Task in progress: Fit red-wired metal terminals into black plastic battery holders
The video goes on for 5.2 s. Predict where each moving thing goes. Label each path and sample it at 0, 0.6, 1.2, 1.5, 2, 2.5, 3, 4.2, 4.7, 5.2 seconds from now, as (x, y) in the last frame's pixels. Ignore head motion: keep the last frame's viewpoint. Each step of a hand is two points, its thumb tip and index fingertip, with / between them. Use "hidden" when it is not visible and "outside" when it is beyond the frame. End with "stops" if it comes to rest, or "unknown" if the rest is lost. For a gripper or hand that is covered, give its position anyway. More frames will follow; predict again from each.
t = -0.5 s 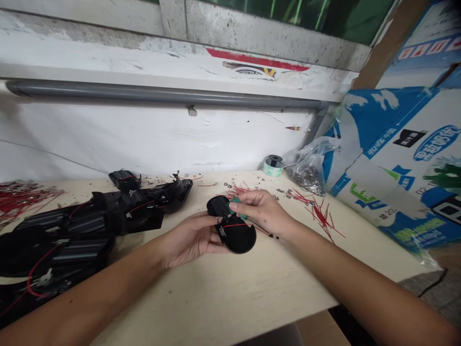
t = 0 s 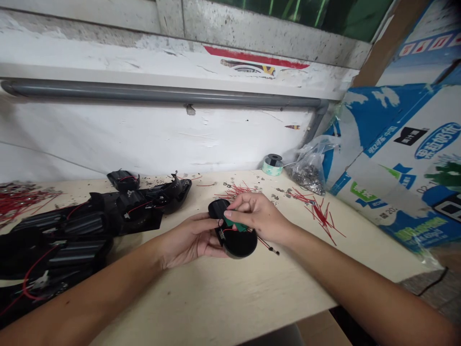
black plastic battery holder: (233, 231) (234, 234) (223, 220) (223, 220) (218, 208) (220, 210) (224, 216) (226, 210) (225, 210) (227, 213)
small green tool: (236, 225) (239, 231) (249, 199) (251, 211) (257, 204) hidden hidden hidden hidden hidden
left hand: (227, 223)/(234, 218) (229, 225)/(236, 222) (218, 211)/(223, 205) (216, 206)/(221, 200) (218, 204)/(217, 195) (214, 203)/(214, 199) (218, 205)/(218, 206) (217, 214)/(217, 212) (216, 210)/(217, 203) (223, 221)/(228, 217)
right hand: (225, 214)/(230, 212) (224, 219)/(233, 220) (240, 188)/(242, 191) (235, 192)/(239, 207) (235, 209)/(248, 221) (239, 211)/(247, 230) (225, 205)/(230, 213) (232, 201)/(233, 207) (231, 201)/(230, 205) (232, 202)/(235, 211)

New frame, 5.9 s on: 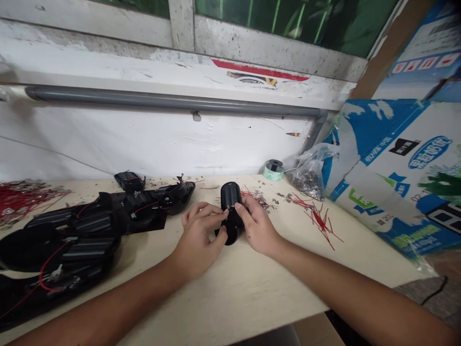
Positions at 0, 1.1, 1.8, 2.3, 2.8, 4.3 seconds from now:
black plastic battery holder: (231, 211) (234, 204) (235, 204) (239, 198) (231, 210) (221, 209)
left hand: (225, 226)/(239, 217) (219, 224)/(232, 215) (221, 228)/(233, 228) (218, 214)/(224, 210) (219, 222)/(224, 226) (226, 245)/(241, 223)
right hand: (237, 202)/(236, 209) (242, 196)/(241, 203) (241, 196)/(242, 204) (244, 191)/(249, 200) (235, 201)/(232, 209) (255, 189)/(254, 191)

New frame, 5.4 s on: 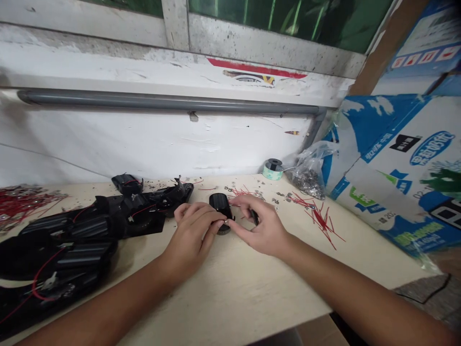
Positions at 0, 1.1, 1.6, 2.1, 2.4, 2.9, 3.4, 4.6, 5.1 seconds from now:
black plastic battery holder: (221, 211) (221, 211) (221, 211) (221, 211) (221, 211) (221, 211) (221, 211) (221, 211) (226, 197)
small green tool: (254, 216) (242, 217) (239, 208) (234, 212) (234, 217) (240, 222) (240, 208) (250, 200) hidden
red wire with metal terminal: (226, 221) hidden hidden hidden hidden hidden hidden (216, 219) (211, 220)
left hand: (219, 220)/(226, 221) (219, 220)/(225, 219) (218, 220)/(219, 223) (217, 220)/(220, 222) (216, 221)/(221, 223) (219, 224)/(224, 227) (215, 218)/(214, 210) (218, 220)/(217, 223) (217, 221)/(220, 220)
right hand: (234, 220)/(231, 204) (228, 220)/(227, 222) (232, 210)/(230, 207) (226, 215)/(228, 218) (226, 220)/(223, 222) (228, 222)/(227, 226) (232, 207)/(232, 209) (242, 202)/(241, 201) (244, 187)/(252, 200)

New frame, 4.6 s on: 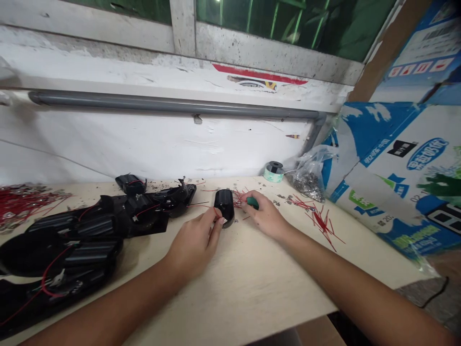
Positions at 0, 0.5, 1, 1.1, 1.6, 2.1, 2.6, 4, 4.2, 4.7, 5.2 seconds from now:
black plastic battery holder: (224, 208) (230, 198) (246, 209) (244, 215) (235, 236) stops
red wire with metal terminal: (219, 219) (215, 220) (214, 223) (210, 221) (218, 226) (219, 227) (219, 225) (219, 222) stops
left hand: (221, 220)/(221, 224) (220, 222)/(223, 220) (222, 228)/(230, 228) (220, 225)/(227, 226) (225, 224)/(235, 223) (228, 226)/(236, 226) (228, 227)/(235, 230) stops
right hand: (244, 203)/(243, 203) (247, 188)/(254, 201) (256, 183)/(239, 210) (252, 187)/(237, 212) (236, 201)/(235, 231) (236, 201)/(237, 231) (233, 203)/(236, 237) (234, 203)/(233, 240) stops

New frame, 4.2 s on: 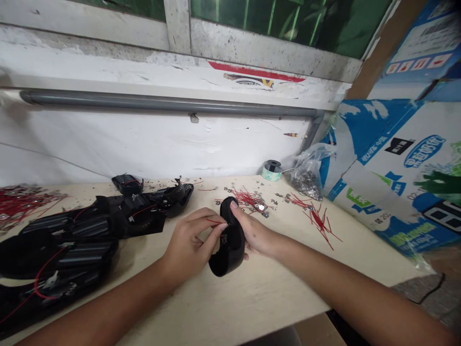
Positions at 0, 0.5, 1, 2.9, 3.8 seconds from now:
black plastic battery holder: (228, 236) (229, 238) (229, 237) (219, 220) (222, 229)
small green tool: hidden hidden hidden (245, 205) (234, 224)
red wire with metal terminal: (215, 222) (215, 224) (214, 221) (223, 203) hidden
left hand: (223, 226)/(228, 231) (223, 227)/(230, 231) (224, 224)/(230, 231) (221, 210)/(222, 201) (227, 219)/(226, 204)
right hand: (230, 203)/(230, 240) (229, 203)/(229, 241) (230, 202)/(229, 239) (240, 198)/(235, 199) (224, 213)/(228, 214)

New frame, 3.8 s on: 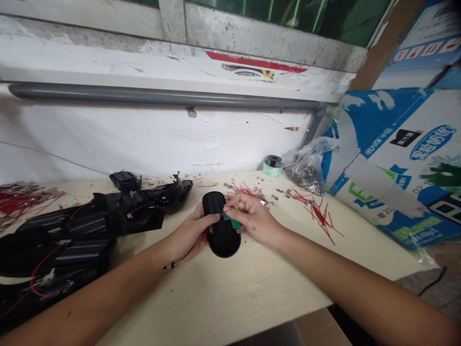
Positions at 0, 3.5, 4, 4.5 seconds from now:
black plastic battery holder: (179, 192) (180, 188) (212, 191) (214, 196)
left hand: (226, 215)/(226, 199) (180, 189)/(180, 181) (209, 225)/(227, 221) (217, 227)/(229, 225)

